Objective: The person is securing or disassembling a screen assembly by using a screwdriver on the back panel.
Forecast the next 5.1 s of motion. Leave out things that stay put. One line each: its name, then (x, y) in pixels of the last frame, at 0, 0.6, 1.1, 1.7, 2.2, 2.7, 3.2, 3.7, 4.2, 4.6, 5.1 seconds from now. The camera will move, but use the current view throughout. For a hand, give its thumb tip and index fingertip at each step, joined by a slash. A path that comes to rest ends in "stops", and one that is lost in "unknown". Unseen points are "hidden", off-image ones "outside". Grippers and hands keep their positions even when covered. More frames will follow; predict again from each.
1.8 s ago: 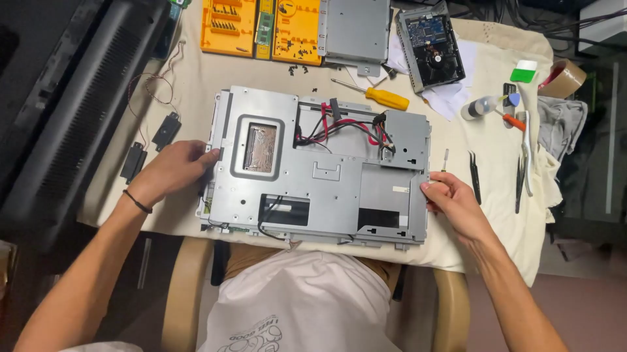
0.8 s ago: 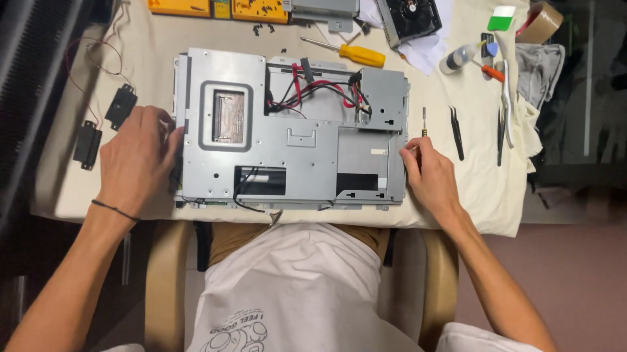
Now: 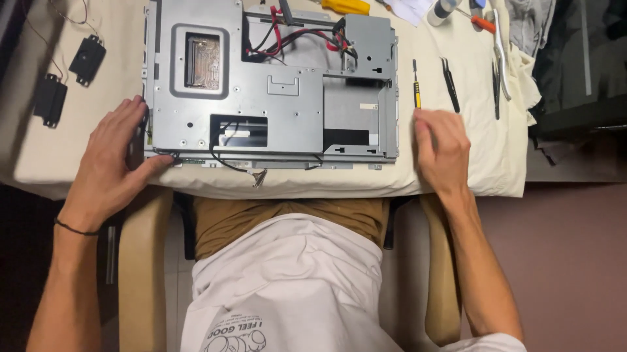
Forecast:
yellow-handled screwdriver: (337, 4) (337, 4) (337, 4) (337, 4) outside outside outside outside outside outside outside
yellow and black metal pry tool: (416, 94) (467, 69) (474, 70) stops
left hand: (170, 159)/(144, 102) (170, 155)/(146, 104) (159, 145)/(134, 98) (124, 108)/(124, 95) (97, 87)/(126, 82) (103, 89)/(130, 84) (106, 88)/(133, 85) stops
right hand: (423, 124)/(414, 117) (469, 66)/(473, 55) (399, 103)/(392, 89) outside outside outside outside outside outside outside outside

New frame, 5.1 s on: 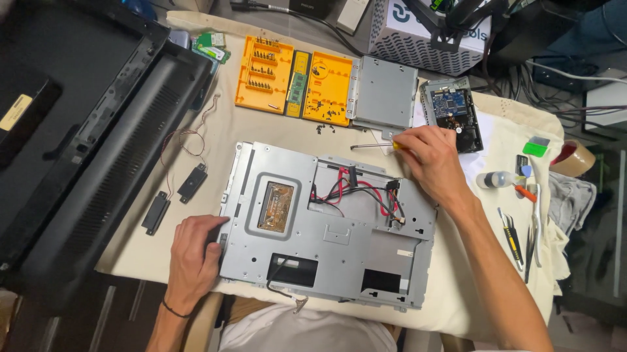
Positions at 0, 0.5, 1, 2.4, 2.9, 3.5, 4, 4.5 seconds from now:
yellow-handled screwdriver: (397, 145) (470, 190) (519, 272) (511, 299) (506, 309) (500, 264) (499, 240) (492, 238)
small black screw: (353, 147) (417, 173) (473, 244) (459, 274) (453, 279) (455, 243) (457, 235) (451, 231)
small black screw: hidden (411, 172) (460, 239) (442, 251) stops
left hand: (214, 244)/(225, 220) (238, 246)/(239, 233) (397, 299)/(396, 282) (468, 280)/(468, 274) (436, 273)/(436, 273) (427, 278)/(430, 244) stops
right hand: (398, 148)/(395, 139) (469, 194)/(470, 187) (517, 277)/(519, 269) (509, 301)/(510, 291) (497, 308)/(492, 302) (494, 263)/(494, 256) (494, 240)/(491, 235) (487, 238)/(485, 232)

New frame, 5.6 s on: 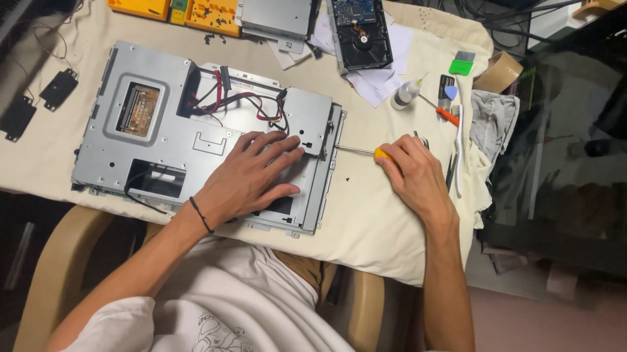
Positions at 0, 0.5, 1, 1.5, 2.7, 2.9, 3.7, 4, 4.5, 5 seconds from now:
right hand: (377, 158)/(380, 155) (375, 162)/(382, 156) (369, 169)/(380, 153) (373, 161)/(377, 158) (366, 158)/(377, 139) (373, 166)/(396, 139) (405, 162)/(410, 145) (407, 150)/(394, 147) (403, 146)/(402, 151) (401, 144)/(402, 148)

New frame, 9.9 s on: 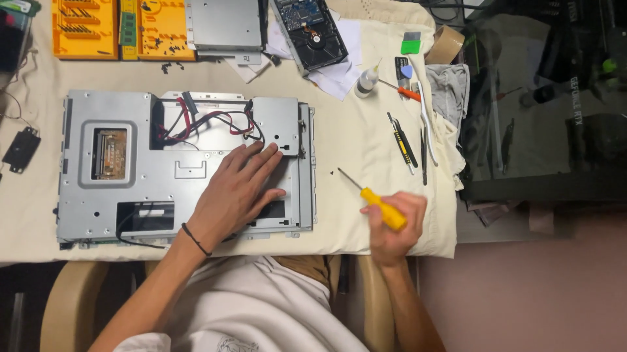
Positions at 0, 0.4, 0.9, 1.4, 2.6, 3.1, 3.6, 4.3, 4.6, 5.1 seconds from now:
yellow-handled screwdriver: (374, 199) (357, 212) (365, 211) (369, 210) (370, 190) (369, 188) (368, 187) (365, 184) stops
small black screw: (331, 172) (332, 174) (325, 176) (309, 191) (318, 189) stops
left hand: (286, 191)/(283, 155) (284, 190)/(283, 155) (290, 188)/(290, 163) (303, 193)/(305, 188) (273, 185)/(269, 156) (269, 184)/(266, 154) stops
right hand: (371, 202)/(384, 200) (351, 217)/(361, 213) (364, 217)/(375, 214) (398, 210)/(394, 207) (387, 182)/(392, 179) (384, 181)/(388, 179) (382, 181)/(386, 179) (378, 179)/(381, 176) (381, 188)/(382, 174) (376, 187)/(374, 174)

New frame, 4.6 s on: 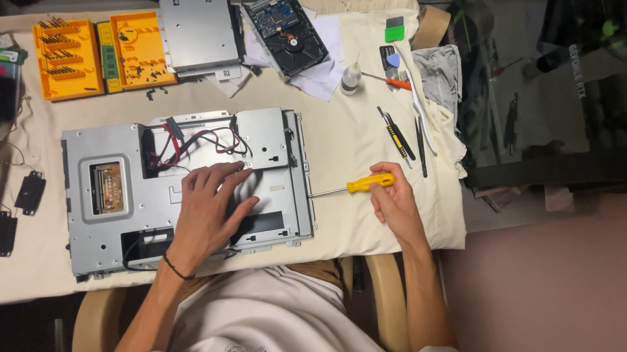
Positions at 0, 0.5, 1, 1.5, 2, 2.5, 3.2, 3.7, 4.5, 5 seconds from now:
left hand: (257, 199)/(251, 173) (255, 199)/(249, 173) (255, 199)/(250, 173) (253, 199)/(249, 172) (253, 198)/(249, 172) (289, 244)/(284, 218) (290, 239)/(282, 228) (293, 240)/(282, 228) (293, 233)/(284, 227) (292, 232)/(285, 227)
right hand: (375, 188)/(375, 173) (368, 188)/(365, 175) (362, 191)/(375, 177) (362, 188)/(369, 173) (365, 172)/(367, 173) (363, 177)/(371, 171) (363, 190)/(374, 179) (364, 180)/(369, 175) (361, 196)/(370, 183) (361, 170)/(370, 183)

